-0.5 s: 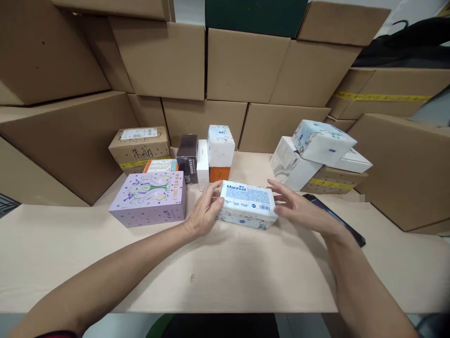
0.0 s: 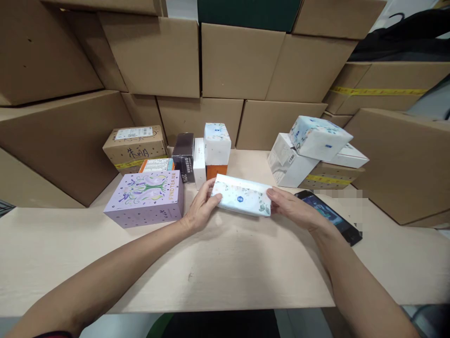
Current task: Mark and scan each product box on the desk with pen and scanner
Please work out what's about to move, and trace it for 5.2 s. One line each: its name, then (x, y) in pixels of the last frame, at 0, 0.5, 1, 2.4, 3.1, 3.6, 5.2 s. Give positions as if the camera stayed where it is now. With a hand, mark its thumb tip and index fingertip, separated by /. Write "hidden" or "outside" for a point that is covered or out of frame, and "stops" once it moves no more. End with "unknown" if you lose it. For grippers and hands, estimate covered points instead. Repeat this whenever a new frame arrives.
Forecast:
white and blue tissue pack: (241, 195) (244, 194) (246, 195) (247, 193) (247, 196) stops
black pen: hidden hidden hidden hidden (320, 174) (318, 182) (282, 209)
left hand: (219, 195)/(220, 180) (220, 206)/(224, 178) unknown
right hand: (267, 189)/(255, 193) (266, 205)/(265, 177) (267, 184)/(258, 191) (281, 175)/(270, 188) (299, 175)/(299, 179) (283, 181)/(279, 190) unknown

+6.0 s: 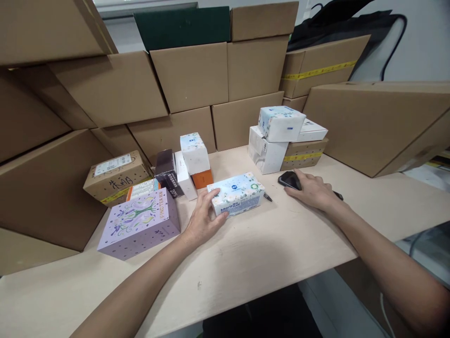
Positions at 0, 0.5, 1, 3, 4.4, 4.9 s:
white and blue tissue pack: (236, 193) (235, 194) (234, 195) (237, 195) (223, 161) (223, 161)
black handheld scanner: (304, 186) (296, 188) (267, 189) hidden (324, 191) (324, 191)
left hand: (224, 213)/(219, 190) (224, 213)/(218, 190) (226, 215)/(220, 192) (226, 216)/(221, 193) (221, 214)/(224, 199) (220, 212)/(223, 199)
right hand: (285, 186)/(294, 170) (285, 180)/(294, 160) (258, 198)/(271, 165) unknown

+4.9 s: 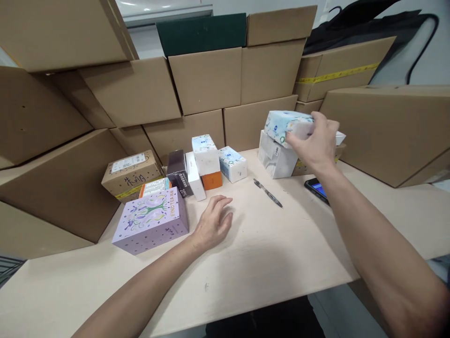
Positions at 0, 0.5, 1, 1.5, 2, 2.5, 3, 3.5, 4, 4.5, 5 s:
white and blue tissue pack: (290, 128) (242, 198) (243, 198) (241, 191) (240, 191) (244, 194) (250, 204) (250, 204) (250, 204) (250, 206) (249, 209)
black pen: (268, 192) (268, 192) (268, 192) (268, 192) (268, 192) (268, 192) (272, 193) (285, 182) (300, 170) (269, 170) (262, 179)
left hand: (229, 214)/(233, 201) (203, 193)/(214, 189) (216, 196)/(218, 190) (215, 202)/(213, 186) (212, 196)/(216, 186) (213, 203)/(214, 190) (216, 206)/(219, 197) (226, 215)/(222, 193) (238, 224)/(225, 192) (238, 223)/(235, 203) (239, 224)/(237, 204)
right hand: (287, 136)/(310, 114) (263, 199)/(250, 173) (260, 190)/(252, 186) (263, 183)/(255, 170) (264, 178)/(252, 185) (273, 172)/(257, 181) (268, 176)/(269, 184) (272, 197)/(274, 199) (282, 173)/(289, 172) (245, 176)/(243, 173) (241, 186)/(243, 190)

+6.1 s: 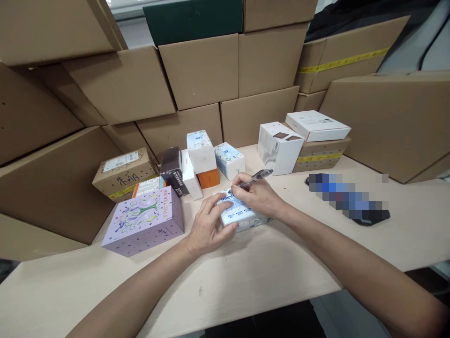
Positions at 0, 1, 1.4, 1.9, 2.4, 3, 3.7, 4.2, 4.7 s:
black pen: (253, 178) (264, 170) (258, 175) (261, 180) stops
black handheld scanner: (346, 198) (346, 198) (346, 198) (346, 198) (338, 195) (337, 192) (334, 192) (342, 198) (342, 198)
right hand: (234, 187)/(236, 192) (262, 180)/(269, 181) (260, 178)/(267, 182) (314, 191)/(335, 170) (318, 194)/(337, 182) (308, 185)/(321, 174) (312, 185)/(325, 175) (332, 177)/(331, 172) (376, 195)/(360, 197)

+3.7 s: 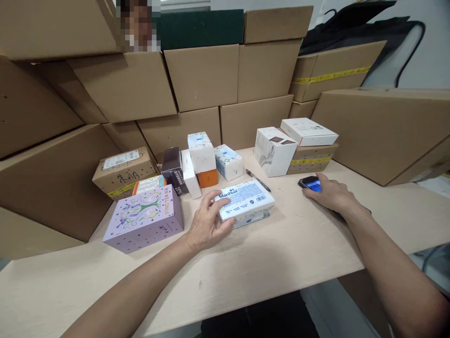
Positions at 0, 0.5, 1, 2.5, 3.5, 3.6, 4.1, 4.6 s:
white and blue tissue pack: (244, 203) (244, 202) (245, 201) (244, 204) (233, 205) (234, 205) (239, 203) (240, 200)
black handheld scanner: (323, 192) (331, 198) (331, 198) (297, 200) (264, 205) (264, 205) (310, 195) (332, 198)
right hand: (304, 187)/(316, 177) (322, 179)/(321, 175) (360, 195)/(346, 198) (284, 191)/(300, 166) (252, 208)/(274, 171) (253, 208)/(275, 171) (294, 184)/(315, 161) (309, 188)/(325, 176)

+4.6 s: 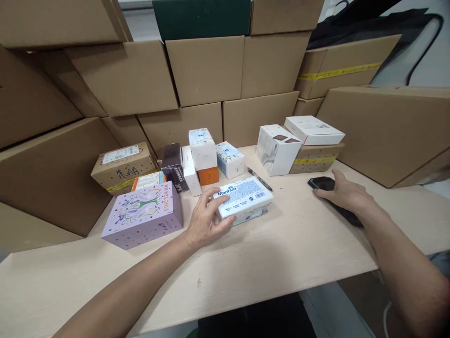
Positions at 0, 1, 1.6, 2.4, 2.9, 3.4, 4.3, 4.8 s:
white and blue tissue pack: (242, 199) (247, 198) (226, 141) stops
white Super Meal box: (278, 149) (278, 149) (278, 149) (275, 150) (303, 145) (241, 183) (245, 201) (242, 194)
left hand: (232, 216)/(230, 199) (219, 209)/(218, 189) (220, 208)/(222, 194) (222, 209)/(225, 197) (214, 203)/(218, 193) (198, 195)/(206, 186) (212, 195)/(208, 210) (215, 206)/(211, 206)
right hand: (312, 188)/(329, 177) (268, 206)/(257, 176) (225, 147)/(242, 130) (274, 151)/(285, 139) (306, 157)/(303, 144) (268, 191)/(263, 167) (266, 192)/(258, 183) (267, 189)/(259, 175)

